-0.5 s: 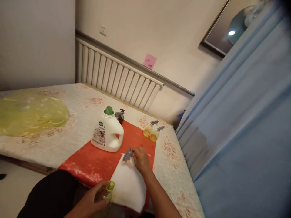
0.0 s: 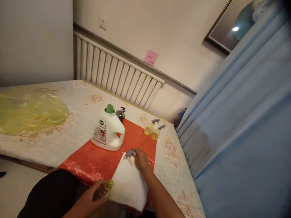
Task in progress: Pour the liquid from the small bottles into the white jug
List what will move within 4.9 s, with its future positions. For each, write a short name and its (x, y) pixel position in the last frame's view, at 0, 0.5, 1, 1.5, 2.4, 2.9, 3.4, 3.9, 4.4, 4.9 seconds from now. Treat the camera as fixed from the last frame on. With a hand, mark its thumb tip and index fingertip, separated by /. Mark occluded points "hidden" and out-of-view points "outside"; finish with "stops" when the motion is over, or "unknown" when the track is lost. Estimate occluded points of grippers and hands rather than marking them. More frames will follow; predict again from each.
small open yellow-green bottle: (105, 194) (101, 185) (106, 171) (111, 160) (107, 157) (107, 156) (107, 154) (107, 153) (106, 153) (104, 151)
left hand: (108, 197)/(111, 184) (107, 186)/(108, 176) (113, 165)/(114, 157) (119, 156)/(121, 149) (110, 157)/(115, 148) (109, 157)/(114, 148) (109, 155)/(113, 147) (109, 156)/(113, 147) (106, 156)/(113, 147) (102, 157)/(111, 148)
right hand: (134, 153)/(134, 152) (140, 155)/(137, 155) (139, 158)/(136, 157) (139, 158)/(136, 158) (139, 158)/(136, 158) (139, 158)/(136, 158) (139, 159)/(136, 158) (139, 159)/(135, 158) (139, 157)/(136, 156) (116, 135)/(117, 133)

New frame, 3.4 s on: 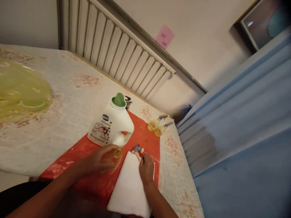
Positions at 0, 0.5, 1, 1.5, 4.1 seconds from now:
small open yellow-green bottle: (112, 159) (112, 157) (110, 157) (108, 155) (114, 140)
white jug with green spout: (111, 124) (111, 124) (111, 124) (112, 126) (154, 166)
left hand: (116, 162)/(119, 149) (115, 162)/(120, 149) (111, 162)/(118, 149) (106, 165)/(117, 151) (115, 145)/(119, 134)
right hand: (145, 159)/(141, 158) (145, 159)/(141, 158) (146, 158)/(143, 157) (122, 132)/(124, 130) (158, 154)/(152, 147)

